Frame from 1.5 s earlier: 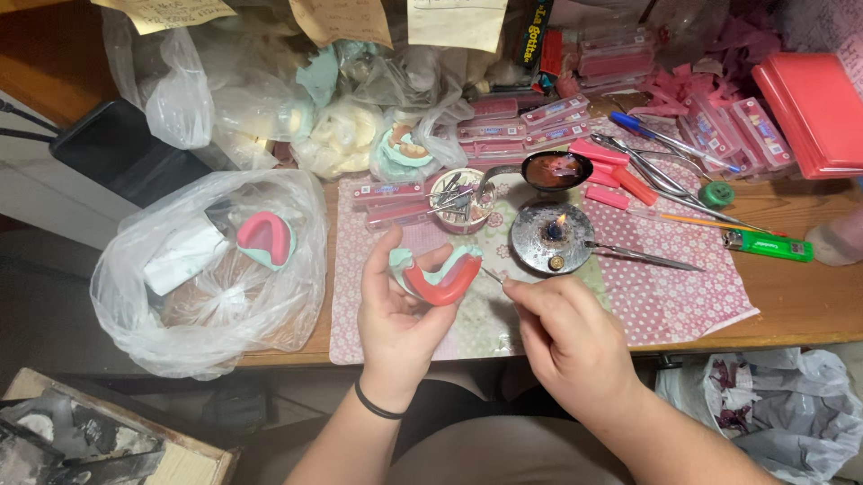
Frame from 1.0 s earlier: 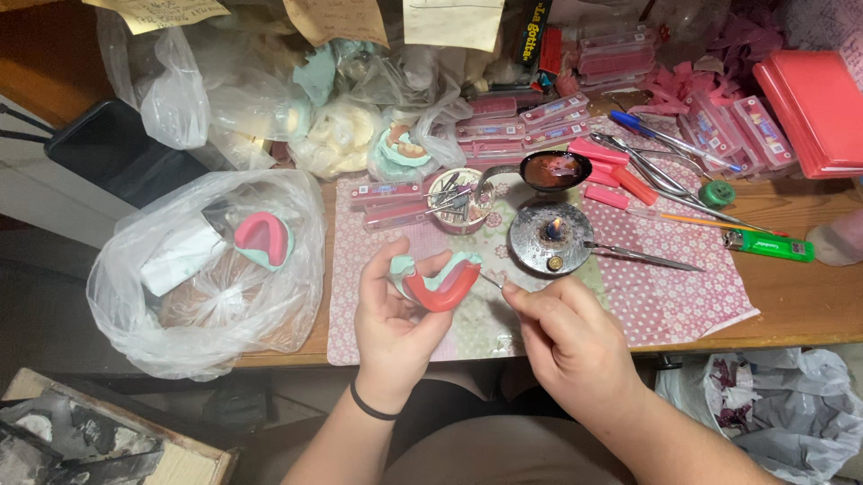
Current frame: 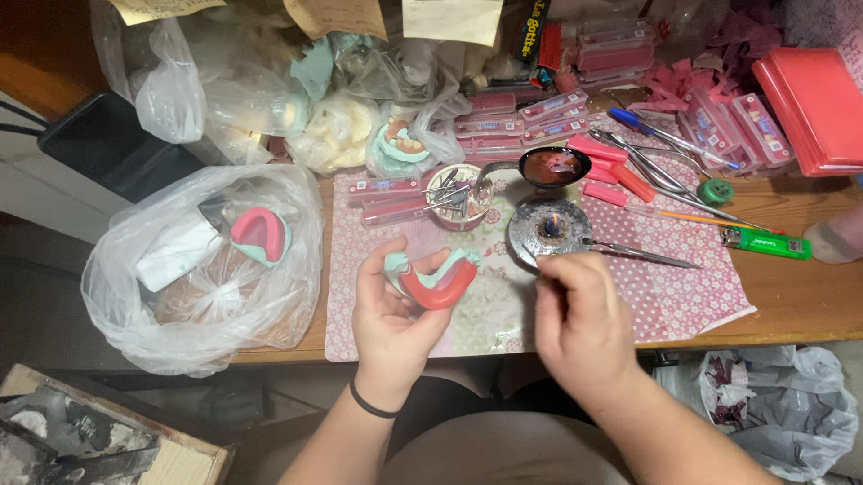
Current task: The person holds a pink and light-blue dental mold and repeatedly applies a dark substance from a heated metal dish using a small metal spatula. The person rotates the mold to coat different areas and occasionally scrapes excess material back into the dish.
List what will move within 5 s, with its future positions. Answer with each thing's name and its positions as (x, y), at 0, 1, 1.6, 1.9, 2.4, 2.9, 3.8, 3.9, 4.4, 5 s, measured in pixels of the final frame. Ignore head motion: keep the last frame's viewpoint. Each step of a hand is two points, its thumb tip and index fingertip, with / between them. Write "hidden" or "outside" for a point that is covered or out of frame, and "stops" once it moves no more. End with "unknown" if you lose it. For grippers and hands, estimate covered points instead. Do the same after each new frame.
light-blue dental mold with pink wax rim: (433, 280) (378, 266) (415, 260) (423, 262) (450, 280) (458, 278) (470, 257) (469, 258) (482, 243) (475, 259)
slim metal wax spatula: (642, 255) (642, 255) (642, 255) (642, 255) (642, 255) (642, 255) (655, 253) (671, 235) (642, 227) (640, 225)
flat metal knife: (542, 276) (483, 285) (617, 140) (588, 193) (537, 286) (542, 303) (668, 238) (672, 240) (697, 250) (697, 250)
left hand: (459, 295)/(406, 247) (420, 286)/(339, 226) (438, 284)/(369, 218) (448, 293)/(388, 226) (468, 321)/(404, 232) (480, 318)/(412, 234) (472, 295)/(451, 228) (472, 297)/(452, 229) (479, 274)/(469, 209) (475, 299)/(465, 214)
right hand: (548, 283)/(549, 262) (508, 283)/(509, 288) (588, 146)/(579, 138) (564, 230)/(563, 216) (496, 292)/(488, 253) (495, 308)/(494, 273) (671, 261)/(667, 267) (686, 257)/(650, 255) (627, 222)/(619, 218) (643, 220)/(630, 216)

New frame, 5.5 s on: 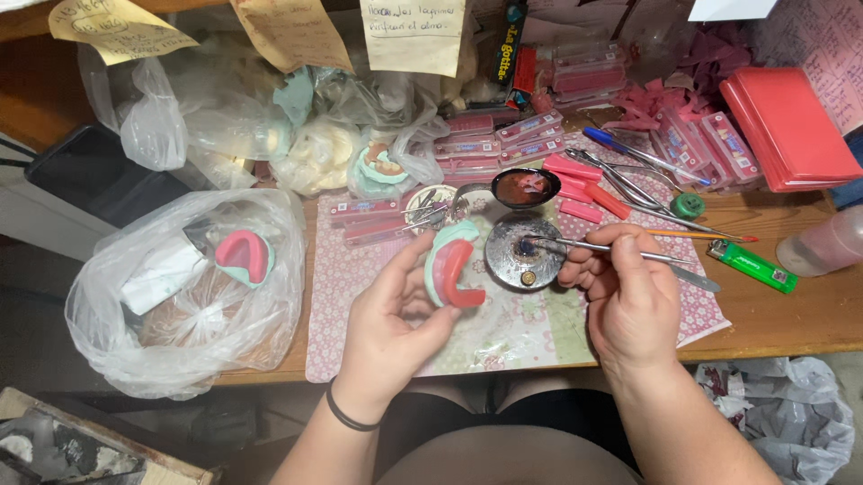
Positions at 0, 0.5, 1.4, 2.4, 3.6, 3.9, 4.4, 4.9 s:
light-blue dental mold with pink wax rim: (453, 267) (454, 252) (458, 262) (469, 261) (476, 269) (475, 268) (471, 265) (467, 262)
slim metal wax spatula: (601, 249) (598, 249) (597, 247) (596, 251) (568, 272) (569, 274) (583, 258) (594, 251)
left hand: (459, 312)/(431, 236) (450, 293)/(427, 233) (446, 303)/(424, 239) (462, 302)/(447, 243) (466, 306)/(456, 251) (464, 307)/(454, 249) (467, 306)/(448, 247) (461, 303)/(444, 242)
right hand: (625, 236)/(595, 238) (614, 240)/(586, 239) (613, 240)/(586, 238) (614, 243)/(586, 240) (588, 278)/(565, 274) (588, 285)/(564, 278) (607, 257)/(573, 247) (607, 241)/(582, 243)

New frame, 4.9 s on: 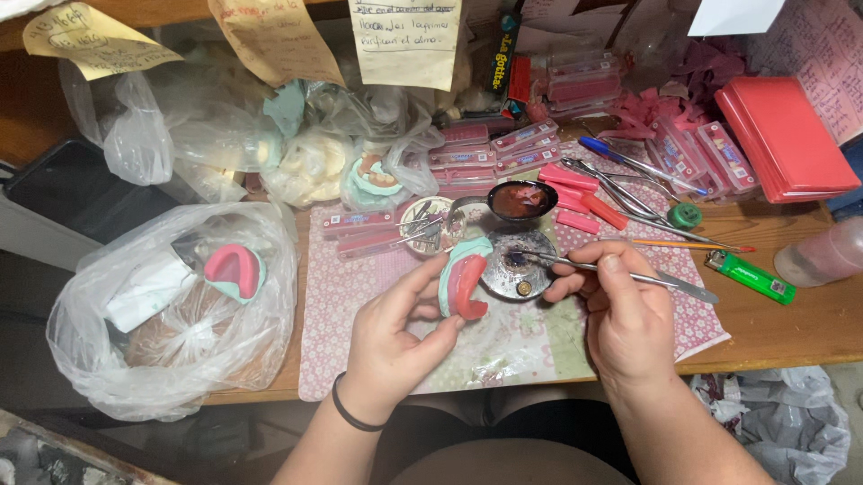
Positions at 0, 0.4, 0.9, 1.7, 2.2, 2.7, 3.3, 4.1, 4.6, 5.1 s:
slim metal wax spatula: (593, 268) (594, 269) (595, 271) (570, 289) (569, 306) (564, 313) (572, 301) (605, 254) (553, 301) (559, 310)
right hand: (606, 256)/(580, 258) (606, 260)/(581, 260) (606, 262)/(582, 259) (585, 292)/(557, 280) (576, 315)/(550, 297) (568, 326)/(540, 308) (580, 311)/(556, 292) (605, 247)/(590, 243) (558, 314)/(541, 296) (567, 321)/(546, 305)

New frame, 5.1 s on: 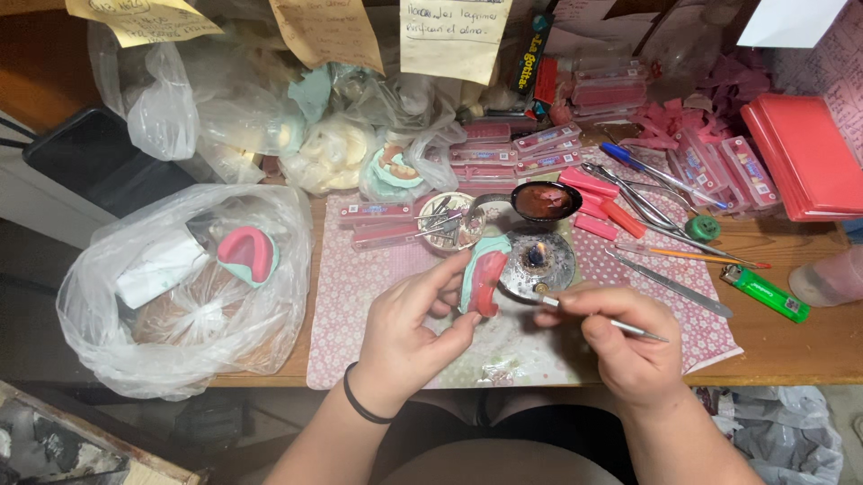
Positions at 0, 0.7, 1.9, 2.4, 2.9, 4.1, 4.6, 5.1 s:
slim metal wax spatula: (580, 311) (587, 288) (618, 275) (616, 274) (574, 309) (573, 313) (577, 303) (579, 300)
left hand: (474, 318)/(466, 257) (474, 316)/(461, 255) (463, 312)/(446, 246) (470, 313)/(457, 248) (471, 317)/(466, 253) (469, 318)/(472, 259) stops
right hand: (588, 322)/(566, 306) (598, 297)/(581, 284) (619, 262)/(599, 263) (621, 263)/(599, 263) (579, 321)/(553, 300) (578, 324)/(553, 309) (585, 315)/(565, 295) (586, 313)/(564, 292)

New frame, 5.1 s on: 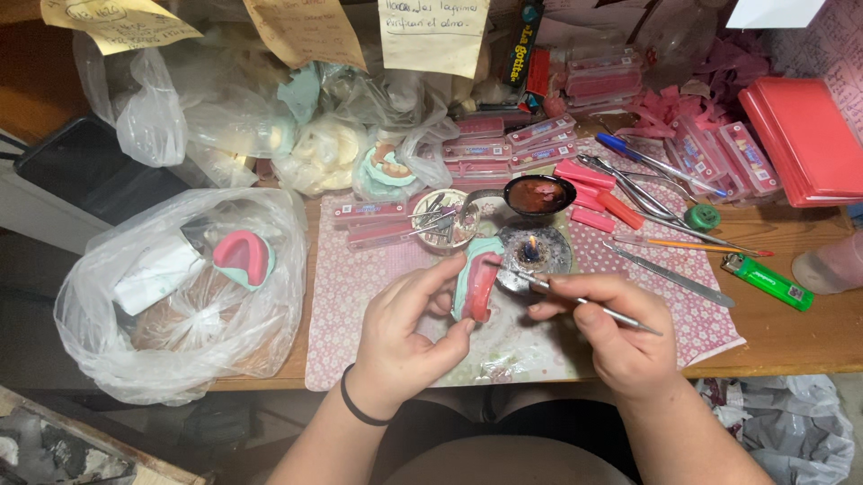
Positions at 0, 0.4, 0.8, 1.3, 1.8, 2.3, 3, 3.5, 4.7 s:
slim metal wax spatula: (573, 296) (623, 246) (616, 241) (569, 306) (563, 321) (574, 317) (568, 313) (582, 297) (615, 239)
right hand: (581, 310)/(558, 289) (618, 248)/(602, 237) (615, 238)/(605, 229) (572, 317)/(555, 299) (571, 335)/(550, 321) (580, 335)/(559, 316) (577, 330)/(559, 309) (592, 308)/(576, 287) (619, 235)/(610, 229)

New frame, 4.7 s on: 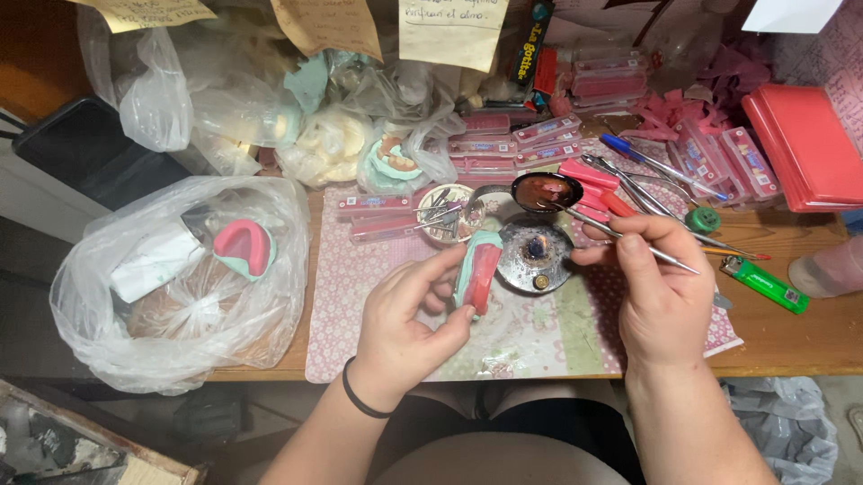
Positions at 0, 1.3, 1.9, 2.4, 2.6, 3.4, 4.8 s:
slim metal wax spatula: (620, 237) (569, 308) (615, 274) (616, 274) (616, 275) (569, 321) (572, 312)
right hand: (625, 233)/(616, 228) (583, 323)/(565, 309) (600, 267)/(592, 259) (604, 269)/(596, 262) (603, 270)/(595, 263) (566, 333)/(543, 315) (573, 325)/(547, 301)

